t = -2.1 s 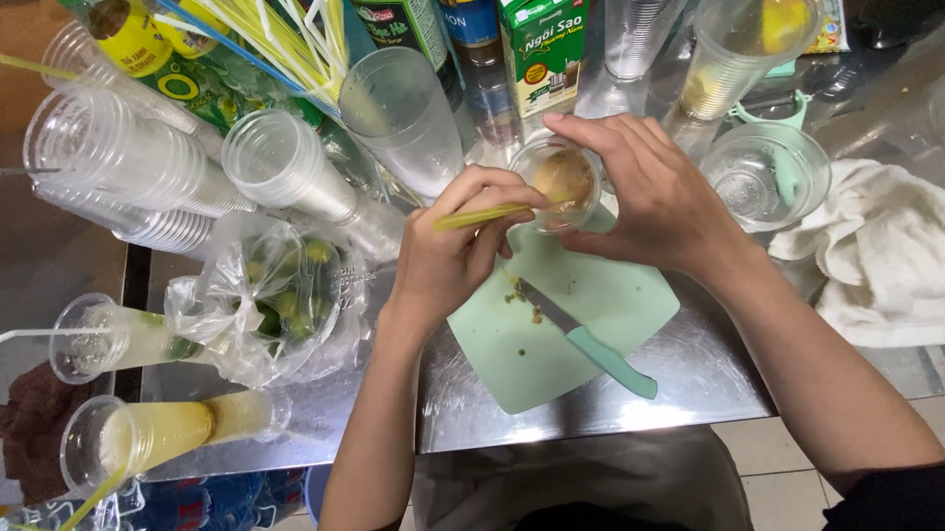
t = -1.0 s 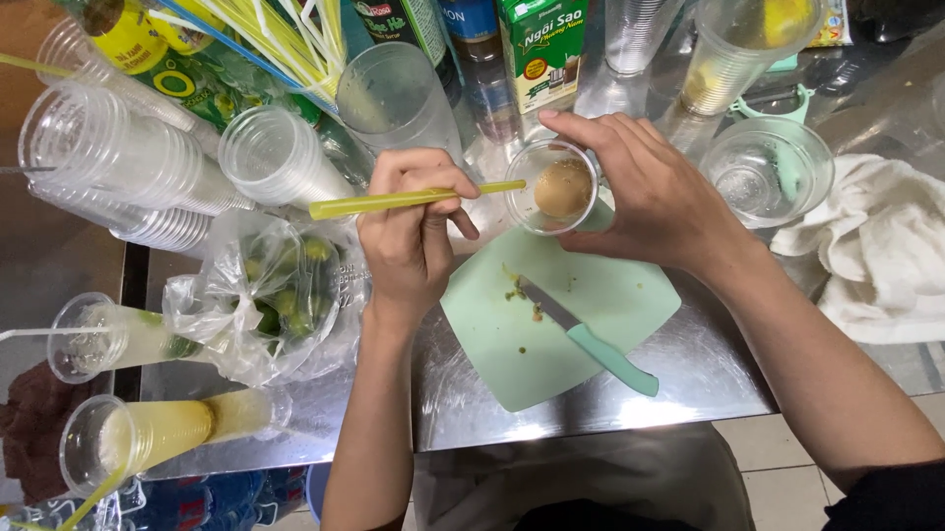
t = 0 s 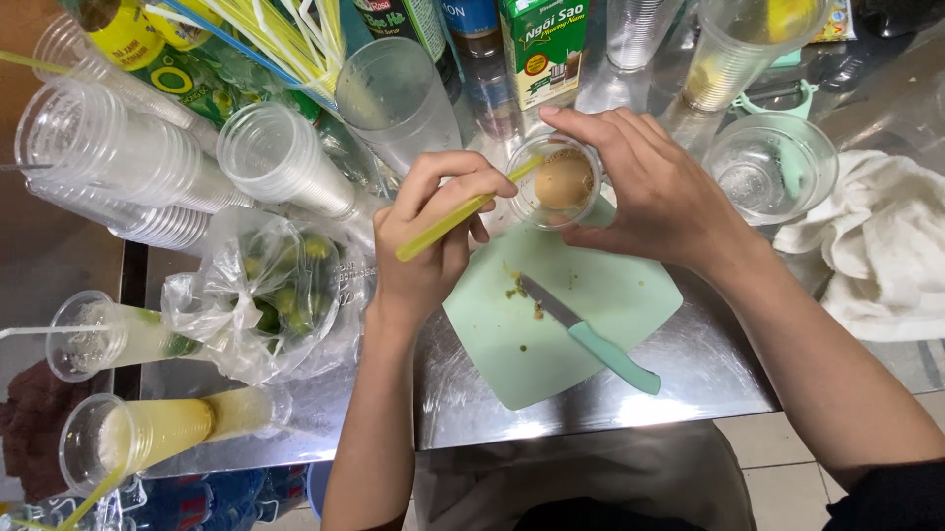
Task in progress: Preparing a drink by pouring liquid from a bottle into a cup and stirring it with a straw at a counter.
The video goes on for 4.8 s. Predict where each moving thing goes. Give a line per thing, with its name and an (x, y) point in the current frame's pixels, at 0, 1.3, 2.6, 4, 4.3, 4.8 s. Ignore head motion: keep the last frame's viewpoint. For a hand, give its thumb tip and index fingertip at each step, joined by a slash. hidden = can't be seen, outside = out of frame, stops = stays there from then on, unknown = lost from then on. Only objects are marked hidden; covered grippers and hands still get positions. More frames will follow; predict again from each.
yellow straw: (470, 209) (444, 190) (497, 197) (419, 182) (413, 177) (490, 195)
left hand: (444, 191)/(506, 195) (473, 191)/(485, 186) (516, 198)/(531, 203) (440, 182)/(460, 188) (432, 175)/(464, 177) (504, 191)/(532, 192)

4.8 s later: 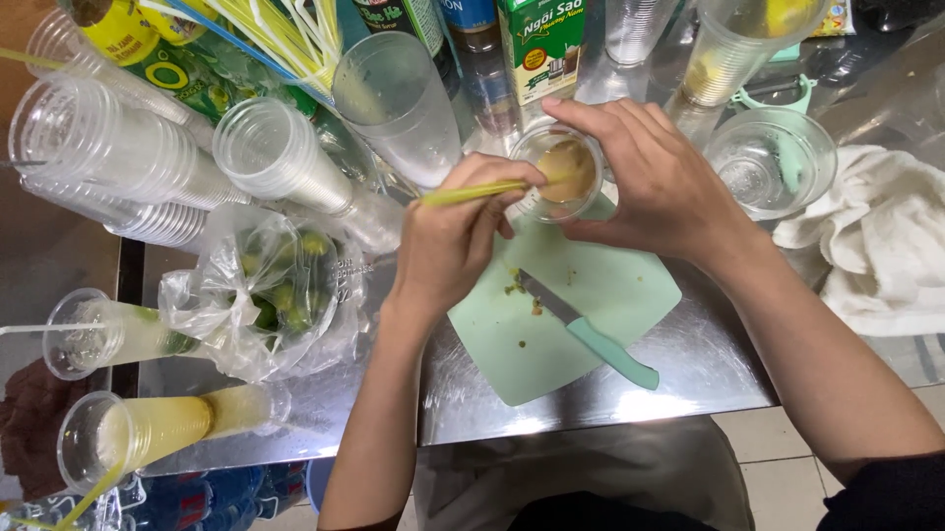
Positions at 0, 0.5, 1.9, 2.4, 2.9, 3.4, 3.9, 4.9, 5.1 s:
clear plastic cup with tan drink: (558, 171) (559, 173) (537, 209) (410, 459) outside outside outside outside outside
yellow straw: (489, 189) (497, 179) (426, 214) (287, 452) outside outside outside outside outside
left hand: (504, 185)/(531, 186) (509, 184)/(529, 192) (450, 227)/(457, 215) (330, 510)/(321, 480) outside outside outside outside outside
right hand: (552, 221)/(554, 108) (553, 222)/(555, 109) (534, 256)/(547, 121) (431, 494)/(369, 378) outside outside outside outside outside

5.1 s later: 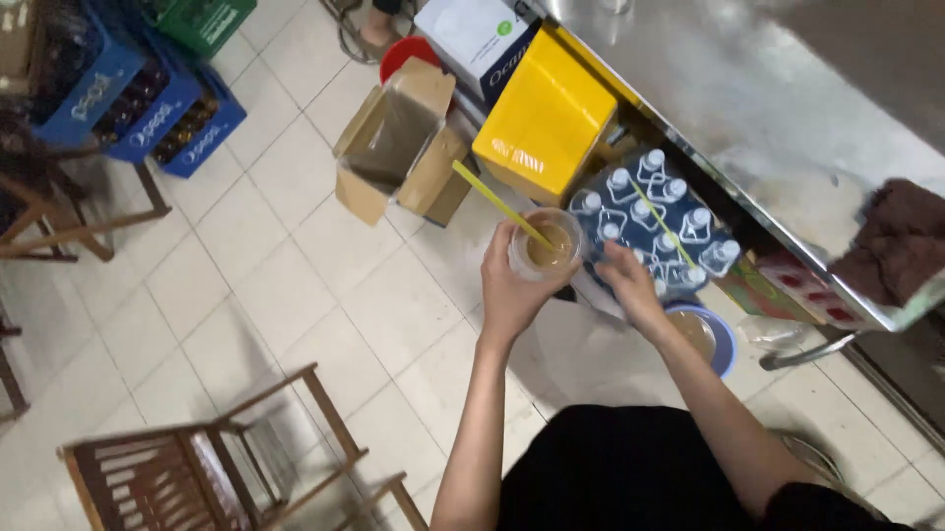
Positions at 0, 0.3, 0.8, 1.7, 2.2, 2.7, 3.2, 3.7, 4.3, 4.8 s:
clear plastic cup with tan drink: (545, 246) (526, 130) (504, 51) outside (451, 15) (463, 26) (543, 66) (565, 207) outside outside
yellow straw: (505, 205) (491, 94) (483, 12) outside outside outside (553, 19) (601, 194) outside outside
left hand: (578, 276)/(532, 221) (557, 156)/(521, 104) (526, 75)/(512, 22) (499, 24)/outside (476, 37)/outside (487, 54)/(470, 7) (546, 101)/(563, 47) (544, 227)/(588, 199) outside outside
right hand: (599, 269)/(606, 246) (559, 212)/(564, 217) (556, 186)/(557, 198) (557, 161)/(564, 190) (560, 166)/(574, 181) (551, 162)/(567, 183) (612, 275)/(615, 291) (445, 446)/(442, 443) (393, 471)/(390, 465) outside

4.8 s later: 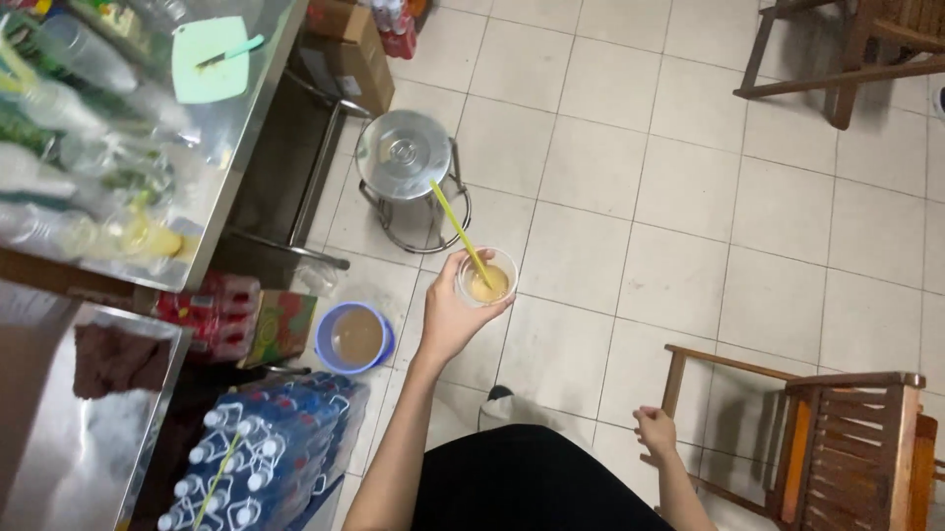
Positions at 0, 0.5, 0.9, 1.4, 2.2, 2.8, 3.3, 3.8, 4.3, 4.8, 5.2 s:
clear plastic cup with tan drink: (486, 279) (476, 111) outside outside outside outside outside outside outside outside outside
yellow straw: (462, 235) (457, 70) outside outside outside outside outside outside outside outside outside
left hand: (510, 299)/(485, 259) (497, 129)/(477, 92) outside outside outside outside outside outside outside outside outside
right hand: (637, 412)/(637, 414) (613, 370)/(617, 377) (623, 225)/(626, 227) (670, 176)/(670, 186) (663, 1)/(668, 14) outside unknown

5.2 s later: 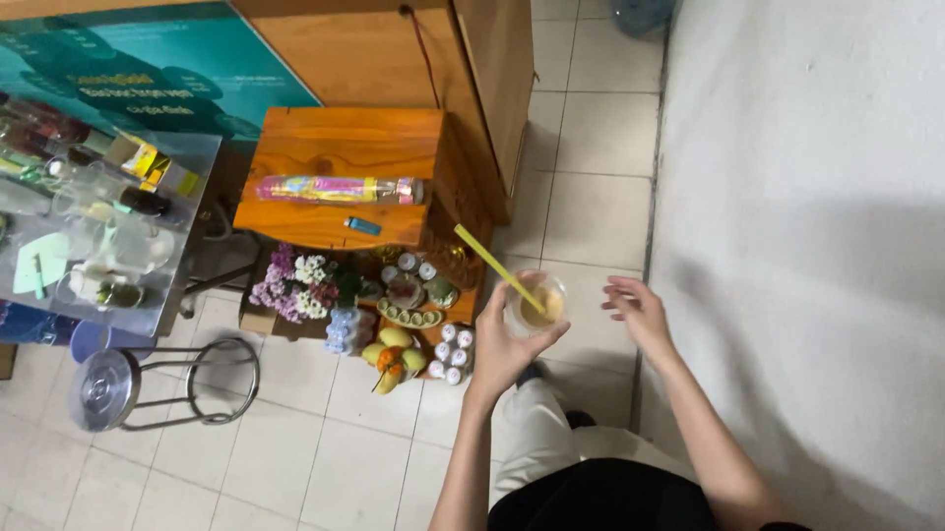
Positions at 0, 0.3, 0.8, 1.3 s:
clear plastic cup with tan drink: (537, 302) (531, 234) (550, 105) outside
yellow straw: (501, 270) (498, 203) (527, 76) outside
left hand: (569, 331)/(533, 275) (561, 250)/(527, 203) (573, 127)/(551, 85) outside
right hand: (610, 296)/(608, 283) (587, 228)/(580, 215) (645, 95)/(640, 84) outside

